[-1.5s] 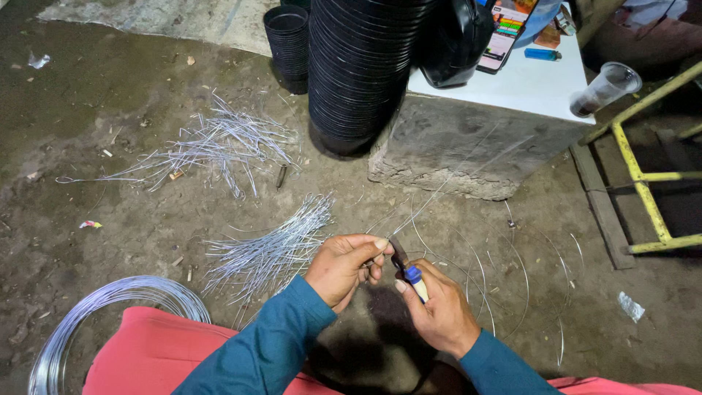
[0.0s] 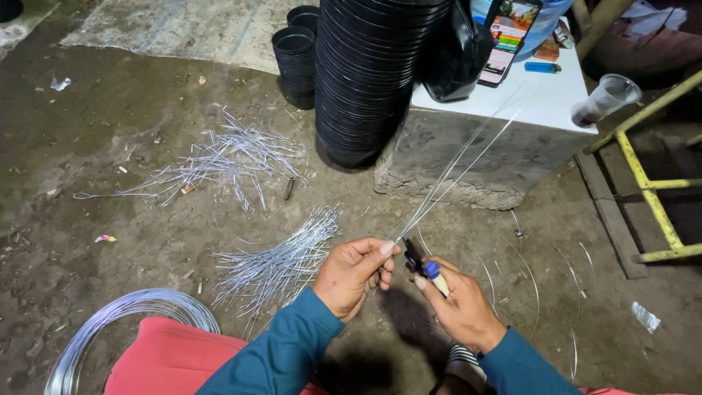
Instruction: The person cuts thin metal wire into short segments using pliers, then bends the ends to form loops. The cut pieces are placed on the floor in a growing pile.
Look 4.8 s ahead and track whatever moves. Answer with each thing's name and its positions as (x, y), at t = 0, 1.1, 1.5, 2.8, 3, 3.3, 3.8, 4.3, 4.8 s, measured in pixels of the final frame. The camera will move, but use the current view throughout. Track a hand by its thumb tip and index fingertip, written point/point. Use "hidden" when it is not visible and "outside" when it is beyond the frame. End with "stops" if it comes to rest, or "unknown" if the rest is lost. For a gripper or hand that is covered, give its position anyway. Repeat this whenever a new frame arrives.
blue and cream handled pliers: (426, 267) (421, 273) (438, 268) (434, 279) (438, 278) (416, 294) (389, 313) (484, 245) (472, 250)
bunch of thin silver wires: (428, 205) (426, 213) (429, 199) (381, 206) (360, 204) (313, 183) (312, 178) (434, 262) (428, 268)
left hand: (388, 249)/(397, 253) (387, 250)/(395, 255) (404, 243)/(412, 243) (397, 257)/(407, 255) (373, 231)/(384, 232) (312, 183)/(320, 178) (309, 186)/(318, 180) (418, 274)/(420, 271) (420, 278)/(420, 275)
right hand: (420, 283)/(422, 270) (418, 288)/(420, 278) (417, 260)/(417, 242) (426, 301)/(428, 282) (423, 306)/(421, 288) (405, 320)/(402, 302) (381, 327)/(378, 311) (443, 267)/(473, 279) (437, 267)/(439, 264)

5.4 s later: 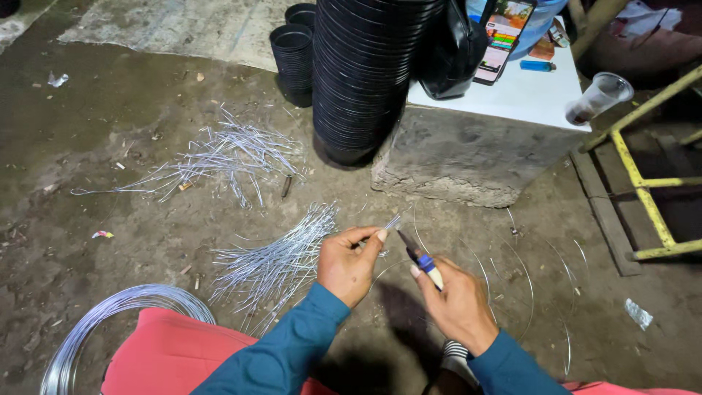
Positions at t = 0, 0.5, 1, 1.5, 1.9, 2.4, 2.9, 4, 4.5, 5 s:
blue and cream handled pliers: (421, 259) (415, 259) (417, 268) (417, 273) (403, 326) (405, 360) stops
bunch of thin silver wires: (389, 225) (392, 227) (389, 236) (367, 232) hidden hidden hidden hidden hidden hidden
bunch of thin silver wires: hidden hidden hidden hidden hidden hidden hidden (395, 276) (407, 232) (406, 196)
left hand: (383, 236)/(385, 235) (384, 239)/(383, 238) (387, 245)/(385, 254) (351, 243)/(363, 234) (250, 184)/(246, 166) (328, 247)/(329, 215) (335, 260)/(338, 227) (330, 239)/(334, 224) (380, 232)/(387, 221) (376, 210)/(387, 206)
right hand: (418, 273)/(422, 267) (412, 272)/(420, 269) (413, 285)/(422, 294) (420, 290)/(433, 292) (415, 340)/(420, 333) (406, 347)/(417, 339) (419, 291)/(422, 290) (373, 236)/(363, 234) (413, 210)/(399, 211) (445, 233)/(435, 218)

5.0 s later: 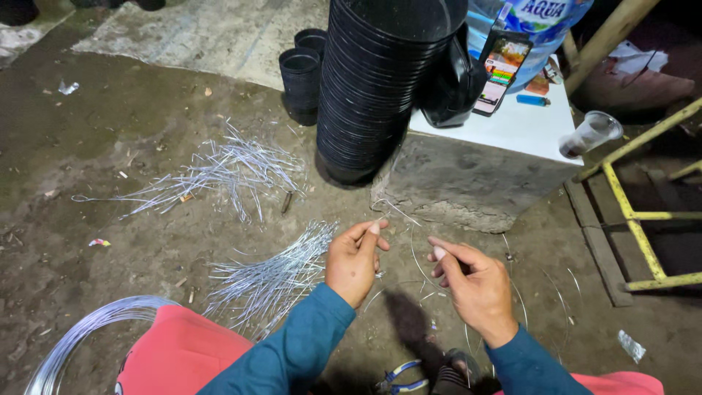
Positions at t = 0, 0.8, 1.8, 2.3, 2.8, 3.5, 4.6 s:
bunch of thin silver wires: (406, 217) (418, 244) (434, 260) (456, 251) (456, 243) (462, 245) (425, 271)
left hand: (376, 229)/(387, 226) (410, 259)/(420, 273) (414, 278)/(421, 294) (416, 290)/(429, 300) (417, 284)/(437, 283) (403, 290)/(418, 296) (420, 278)/(417, 269)
right hand: (442, 255)/(433, 239) (429, 259)/(418, 235) (473, 233)/(472, 240) (510, 213)/(509, 219) (508, 211)/(504, 219) (525, 217)/(520, 218) (431, 268)/(427, 269)

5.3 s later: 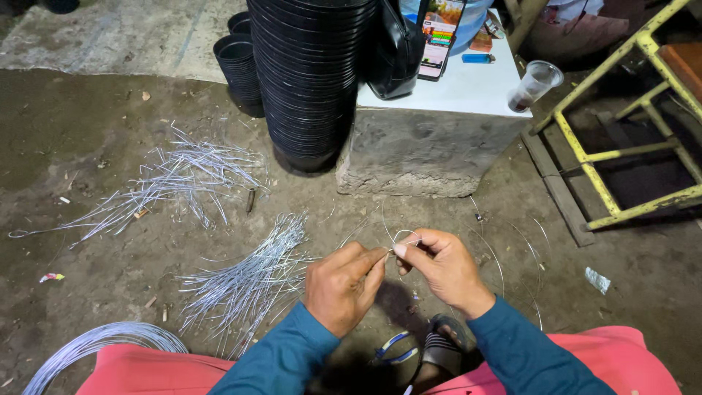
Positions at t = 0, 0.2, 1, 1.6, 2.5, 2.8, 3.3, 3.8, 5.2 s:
bunch of thin silver wires: (393, 250) (389, 250) (386, 247) (391, 273) (388, 272) (385, 271) (383, 263) stops
left hand: (382, 263)/(384, 250) (380, 262)/(381, 249) (378, 256)/(381, 252) (379, 283)/(380, 275) (374, 277)/(377, 268) (375, 277)/(379, 272) (373, 271)/(373, 263) (368, 267)/(370, 262) (368, 267)/(369, 262)
right hand: (401, 249)/(398, 256) (414, 244)/(403, 254) (396, 257)/(394, 244) (402, 264)/(401, 258) (402, 262)/(401, 258) (394, 271)/(389, 271) (397, 270)/(396, 262) (384, 277)/(378, 279) (388, 271)/(380, 275)

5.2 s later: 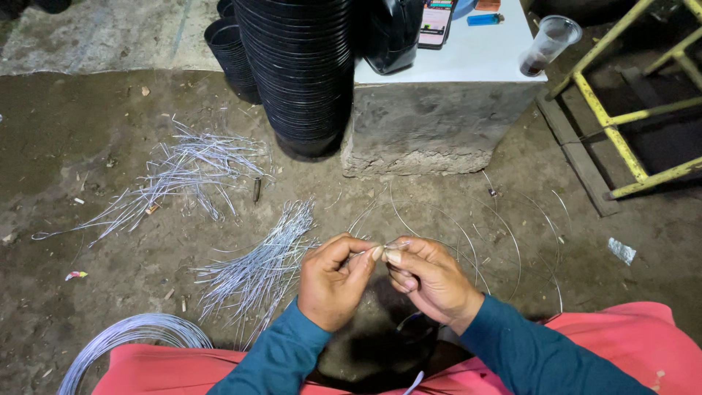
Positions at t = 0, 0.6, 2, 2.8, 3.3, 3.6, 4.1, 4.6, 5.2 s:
bunch of thin silver wires: (384, 248) (385, 243) (384, 250) (387, 255) (397, 273) (398, 273) (397, 274) (396, 274) (384, 198)
left hand: (374, 254)/(374, 249) (377, 252)/(376, 242) (373, 255)/(376, 251) (378, 264)/(379, 257) (386, 277)/(388, 270) (388, 280)/(386, 271) (389, 283)/(387, 275) (389, 282)/(387, 278) (377, 257)/(366, 233)
right hand: (396, 256)/(388, 261) (392, 256)/(398, 249) (396, 258)/(389, 262) (395, 269)/(396, 253) (401, 268)/(407, 276) (401, 263)/(405, 278) (401, 272)/(405, 280) (404, 278)/(408, 272) (410, 235)/(409, 236)

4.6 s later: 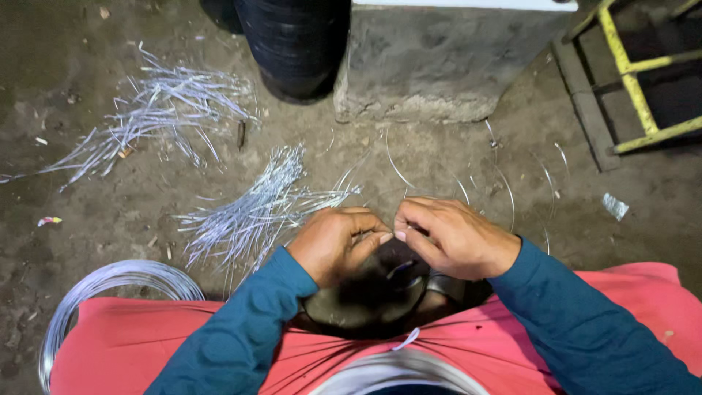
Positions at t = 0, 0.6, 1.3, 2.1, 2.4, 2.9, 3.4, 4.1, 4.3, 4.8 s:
blue and cream handled pliers: (403, 273) (403, 273) (403, 273) (369, 236) (358, 225) (433, 148) (437, 165) (380, 217) stops
bunch of thin silver wires: (393, 233) (381, 150) (368, 218) (395, 158) (385, 110) (463, 106) (473, 107) (421, 99) (420, 111) (416, 131)
left hand: (384, 241)/(382, 237) (372, 214)/(361, 188) (361, 218)/(366, 212) (339, 181)/(365, 192) (318, 168)/(350, 173) (363, 191)/(383, 192) (371, 199)/(378, 192) (333, 191)/(333, 180) (339, 192)/(337, 183) (340, 196)/(336, 195)
right hand: (401, 237)/(406, 231) (407, 191)/(406, 192) (379, 220)/(373, 224) (386, 286)/(388, 278) (355, 233)/(359, 224) (393, 153)/(398, 146) (409, 160)/(415, 144) (383, 235)/(386, 220) (382, 237)/(388, 228) (389, 235)/(402, 231)

